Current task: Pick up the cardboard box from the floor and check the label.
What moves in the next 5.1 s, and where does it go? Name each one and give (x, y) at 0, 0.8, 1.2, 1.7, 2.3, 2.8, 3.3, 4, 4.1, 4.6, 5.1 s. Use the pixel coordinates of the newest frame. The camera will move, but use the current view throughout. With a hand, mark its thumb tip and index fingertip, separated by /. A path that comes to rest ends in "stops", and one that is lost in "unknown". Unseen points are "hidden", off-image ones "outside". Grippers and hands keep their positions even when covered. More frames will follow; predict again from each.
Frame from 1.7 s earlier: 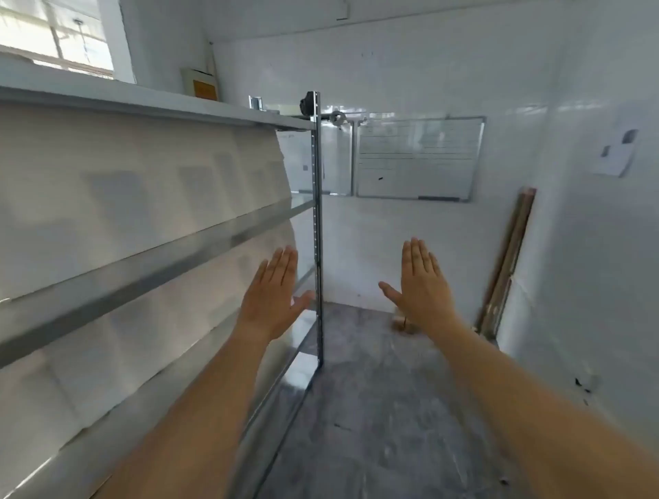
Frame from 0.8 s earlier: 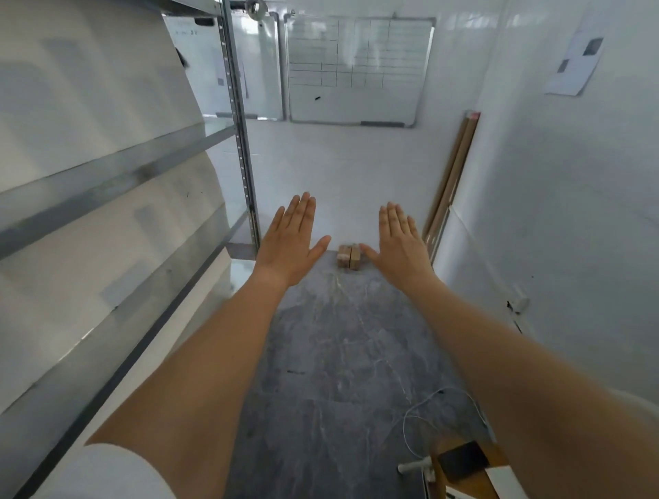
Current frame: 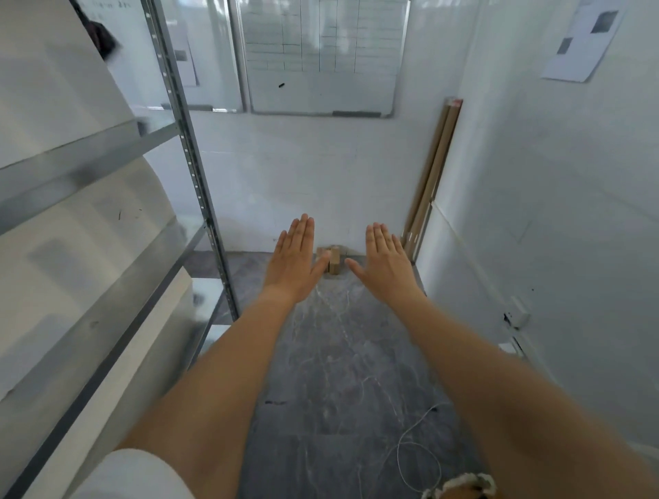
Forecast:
left hand: (327, 250)/(306, 217) (334, 186)/(322, 165) (333, 181)/(322, 165) (345, 171)/(335, 159) (341, 168)/(332, 159) (340, 168)/(333, 162) (339, 171)/(331, 169) (329, 204)/(323, 207) (329, 209)/(323, 213) (328, 244)/(325, 249) (332, 250)/(333, 253)
right hand: (348, 258)/(373, 225) (363, 193)/(378, 176) (360, 186)/(374, 173) (368, 176)/(379, 165) (357, 169)/(366, 163) (357, 173)/(363, 168) (357, 177)/(363, 176) (346, 209)/(352, 211) (346, 216)/(352, 219) (345, 247)/(345, 253) (341, 253)/(335, 259)

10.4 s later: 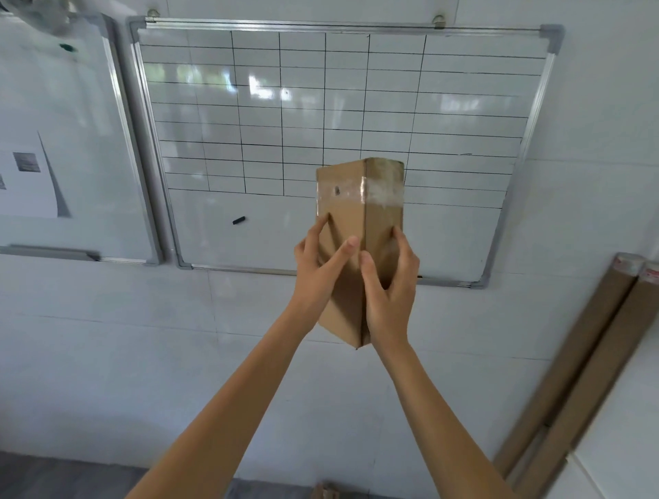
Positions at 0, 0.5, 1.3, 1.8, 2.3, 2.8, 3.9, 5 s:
long brown cardboard box with green note: (359, 251) (359, 248) (371, 263) (378, 268) (378, 298) (391, 299) (354, 304) (359, 300)
left hand: (354, 235)/(329, 210) (352, 230)/(336, 216) (343, 247)/(342, 236) (358, 252)/(335, 238) (360, 273)/(349, 257) (357, 298)/(360, 284) (301, 283)/(306, 281) (328, 293)/(321, 276)
right hand: (367, 251)/(396, 227) (376, 243)/(404, 219) (384, 252)/(400, 232) (387, 257)/(406, 235) (414, 244)/(400, 249) (441, 252)/(421, 255) (418, 291)/(404, 293) (412, 300)/(405, 291)

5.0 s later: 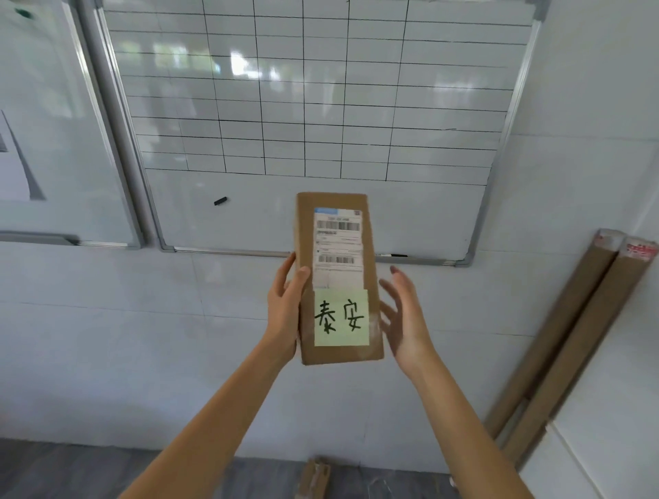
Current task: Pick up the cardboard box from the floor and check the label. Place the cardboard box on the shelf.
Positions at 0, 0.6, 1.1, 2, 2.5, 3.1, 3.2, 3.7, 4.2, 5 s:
long brown cardboard box with green note: (338, 277) (358, 263) (314, 288) (76, 356) outside hidden hidden hidden hidden hidden
left hand: (306, 269)/(300, 254) (323, 254)/(318, 235) (279, 277)/(276, 254) (13, 360)/outside outside unknown
right hand: (389, 275)/(384, 267) (388, 246)/(386, 229) (339, 268)/(338, 253) (106, 316)/(102, 300) outside unknown

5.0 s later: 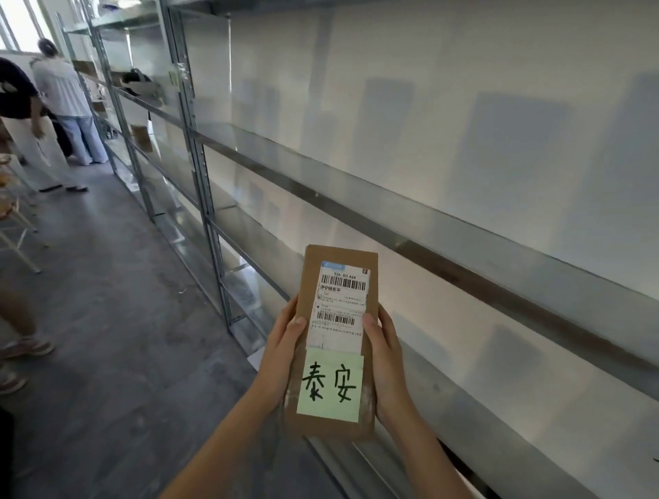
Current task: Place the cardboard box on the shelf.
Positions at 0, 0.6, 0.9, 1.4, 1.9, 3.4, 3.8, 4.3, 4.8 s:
long brown cardboard box with green note: (335, 340) (294, 293) (284, 275) (241, 252) (212, 234) (172, 187) (171, 182) (141, 158) (124, 153)
left hand: (303, 319)/(305, 297) (265, 276)/(266, 260) (257, 257)/(256, 243) (218, 235)/(220, 222) (192, 219)/(196, 209) (162, 177)/(168, 172) (163, 174)/(171, 170) (145, 152)/(157, 150) (141, 154)/(149, 148)
right hand: (359, 317)/(362, 302) (311, 268)/(314, 259) (301, 249)/(303, 243) (255, 233)/(259, 231) (227, 217)/(232, 216) (184, 176)/(196, 176) (181, 170)/(194, 169) (157, 154)/(169, 152) (148, 154)/(161, 154)

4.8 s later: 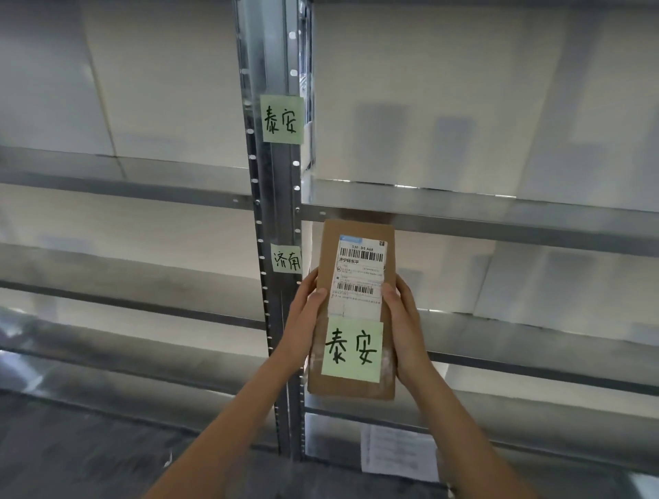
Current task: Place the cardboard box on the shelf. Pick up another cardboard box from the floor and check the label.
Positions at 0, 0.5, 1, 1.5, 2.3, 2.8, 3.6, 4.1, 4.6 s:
long brown cardboard box with green note: (354, 309) (354, 339) (387, 304) (377, 287) (372, 301) (373, 296) (363, 298) hidden hidden
left hand: (324, 290)/(328, 272) (338, 294)/(347, 302) (333, 301)/(332, 303) (332, 288)/(333, 281) (334, 302)/(334, 302) (341, 289)/(341, 286) (565, 407)/(576, 376) outside outside
right hand: (382, 286)/(383, 273) (414, 289)/(403, 297) (440, 296)/(446, 303) (429, 298)/(415, 305) (412, 309)/(403, 321) (412, 310)/(409, 319) (592, 433)/(654, 448) outside outside

